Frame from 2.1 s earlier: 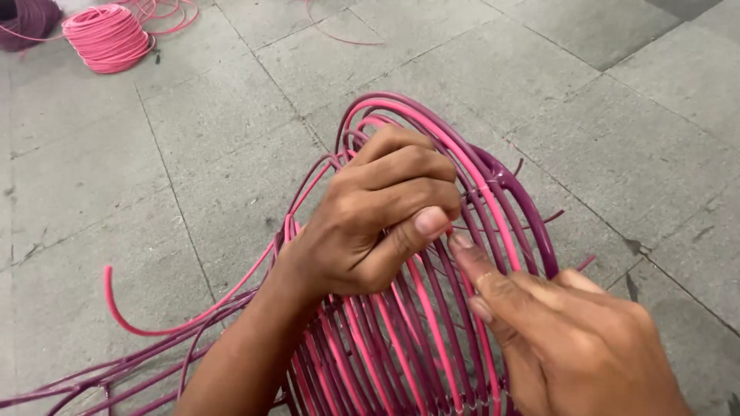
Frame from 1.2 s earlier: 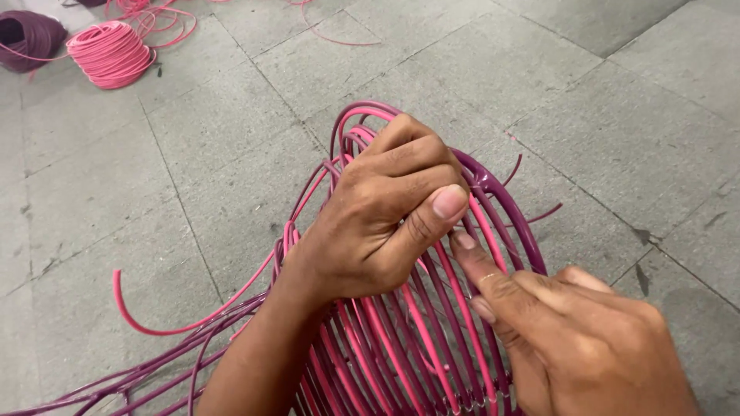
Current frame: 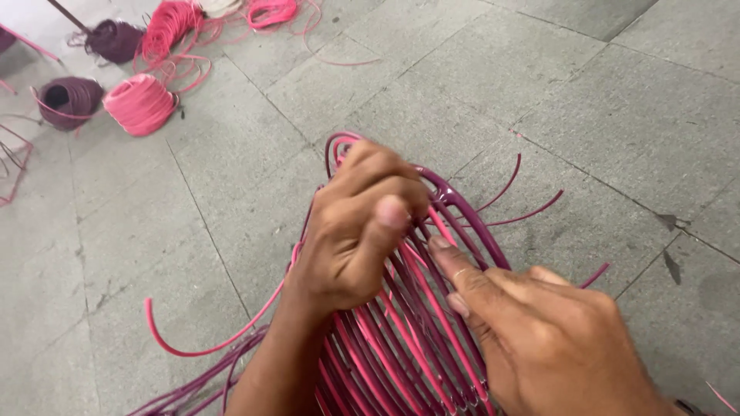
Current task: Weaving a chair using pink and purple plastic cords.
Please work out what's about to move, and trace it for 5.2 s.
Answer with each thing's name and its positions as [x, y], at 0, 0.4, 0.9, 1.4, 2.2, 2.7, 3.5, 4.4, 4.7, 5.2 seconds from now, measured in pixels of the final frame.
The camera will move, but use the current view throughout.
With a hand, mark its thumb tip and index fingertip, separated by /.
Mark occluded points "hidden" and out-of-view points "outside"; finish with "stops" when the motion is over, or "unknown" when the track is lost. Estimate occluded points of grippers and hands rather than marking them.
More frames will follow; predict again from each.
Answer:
pink and purple woven chair frame: [399, 318] [409, 314] [407, 322] [416, 329] [422, 330] [425, 324] [402, 330] [388, 338] [398, 332] [403, 332]
thin clear binding string: hidden hidden [484, 295] [476, 111] hidden hidden [462, 236] [475, 267] hidden hidden
left hand: [409, 204]/[418, 216] [423, 200]/[432, 206] [429, 210]/[426, 199] [434, 185]/[427, 166] [411, 198]/[407, 203] [411, 192]/[411, 185] [414, 207]/[407, 198] [386, 200]/[371, 208] [390, 201]/[383, 206] [390, 202]/[386, 209]
right hand: [474, 308]/[449, 246] [501, 355]/[479, 288] outside outside/[435, 15] [394, 101]/[396, 115] [436, 219]/[428, 227] [575, 203]/[568, 242] [545, 313]/[528, 324] [473, 326]/[444, 281] [447, 314]/[428, 306]

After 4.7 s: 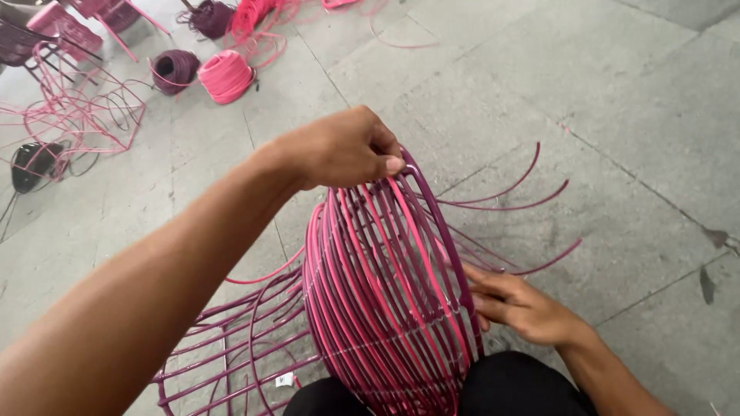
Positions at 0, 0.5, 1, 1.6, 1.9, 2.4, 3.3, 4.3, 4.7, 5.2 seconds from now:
pink and purple woven chair frame: [391, 283] [391, 285] [387, 284] [390, 283] [391, 289] [389, 281] [378, 284] [378, 298] stops
thin clear binding string: hidden hidden hidden hidden [421, 216] [422, 218] [409, 203] [443, 230] [462, 246] [406, 148]
left hand: [398, 167]/[395, 172] [397, 168]/[396, 175] [395, 167]/[394, 172] [399, 166]/[392, 176] [398, 166]/[392, 177] [398, 163]/[397, 172] [389, 162]/[387, 160] [397, 174]/[393, 172] [391, 176]/[402, 168] [395, 183]/[368, 166]
right hand: [475, 298]/[455, 254] [449, 282]/[431, 272] [475, 301]/[434, 283] [447, 268]/[428, 251] [454, 212]/[410, 206] [437, 235]/[422, 218] [413, 208]/[420, 193] [582, 333]/[592, 339] [660, 226]/[587, 292] outside

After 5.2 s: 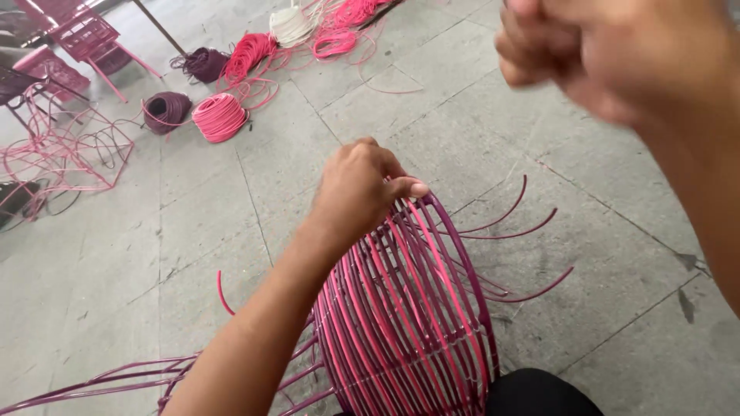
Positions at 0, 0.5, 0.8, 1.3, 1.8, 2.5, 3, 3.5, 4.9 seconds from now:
pink and purple woven chair frame: [402, 312] [392, 294] [399, 305] [398, 294] [401, 296] [401, 296] [405, 298] [409, 291] [399, 287]
thin clear binding string: [433, 163] [399, 138] [391, 165] [401, 118] [581, 258] [496, 180] [484, 206] [479, 219] [492, 244]
left hand: [426, 192]/[398, 180] [386, 171]/[394, 164] [392, 173]/[393, 168] [362, 155]/[366, 155] [500, 318]/[527, 312] [496, 328]/[506, 337] [422, 179]/[434, 165] [421, 188]/[432, 177] [407, 182]/[426, 185]
right hand: outside/[563, 40] [382, 63]/[388, 51] [361, 83]/[363, 88] [444, 18]/[438, 57] outside/[726, 120] [441, 236]/[428, 239] [584, 136]/[586, 151] [570, 152]/[562, 156] [578, 175]/[570, 202]

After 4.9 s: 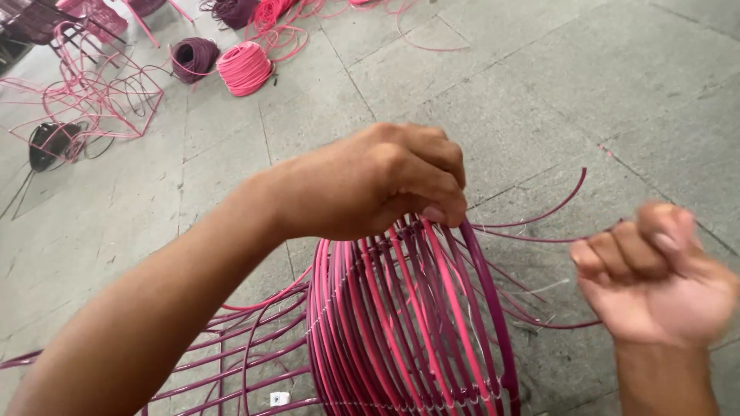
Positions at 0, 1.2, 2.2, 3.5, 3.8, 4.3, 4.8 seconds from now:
pink and purple woven chair frame: [407, 329] [388, 352] [388, 352] [395, 348] [394, 344] [395, 347] [398, 351]
thin clear binding string: [538, 287] [618, 197] [514, 218] [460, 215] [457, 209] [456, 213] [457, 215]
left hand: [433, 210]/[460, 221] [523, 230]/[512, 219] [527, 212]/[519, 208] [427, 237]/[455, 225] [419, 224]/[446, 208] [420, 218]/[418, 209] [388, 262]/[428, 234]
right hand: [691, 216]/[669, 254] outside [483, 221]/[468, 221] [495, 211]/[488, 217] [500, 201]/[493, 210] [509, 209]/[504, 217] [520, 212]/[514, 219]

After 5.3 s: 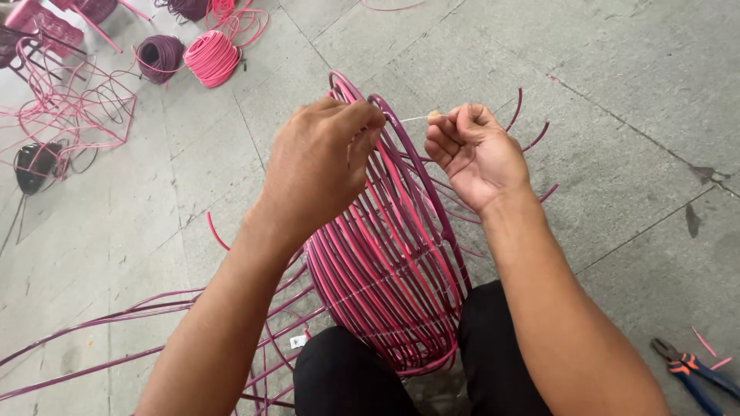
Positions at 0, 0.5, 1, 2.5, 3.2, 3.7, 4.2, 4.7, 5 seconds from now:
pink and purple woven chair frame: [387, 237] [390, 238] [402, 235] [403, 240] [391, 250] [374, 240] [370, 239] [366, 249] [367, 260]
thin clear binding string: [413, 119] [417, 130] [429, 132] [421, 159] [421, 135] [428, 117] [437, 104] [439, 72] [432, 88]
left hand: [379, 128]/[375, 124] [355, 149]/[379, 108] [389, 144]/[394, 107] [415, 166]/[410, 110] [392, 135]/[401, 130] [367, 116]/[371, 106] [371, 111]/[367, 110] [393, 124]/[390, 116] [379, 99]/[369, 96]
right hand: [462, 110]/[460, 114] [470, 118]/[464, 128] [482, 113]/[472, 124] [427, 164]/[416, 161] [435, 140]/[432, 151] outside/[517, 43] outside/[527, 27] outside outside

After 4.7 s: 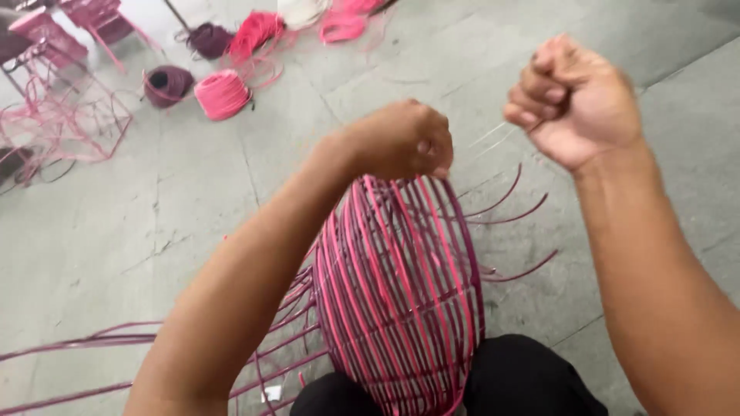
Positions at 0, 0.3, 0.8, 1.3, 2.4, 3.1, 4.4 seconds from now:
pink and purple woven chair frame: [399, 283] [399, 294] [402, 290] [410, 267] [403, 254] [394, 282] [391, 283]
thin clear binding string: [488, 139] [477, 151] [461, 168] [447, 183] [463, 187] [473, 240] [474, 191]
left hand: [441, 174]/[439, 167] [428, 153]/[418, 149] [397, 171]/[387, 155] [412, 145]/[413, 139] [422, 165]/[433, 153] [434, 194]/[446, 194] [418, 175]/[399, 169]
right hand: [555, 40]/[557, 67] [583, 64]/[572, 89] [433, 207]/[421, 198] [483, 183]/[474, 198] [536, 146]/[530, 164] [544, 249]/[520, 265] [548, 134]/[543, 133]

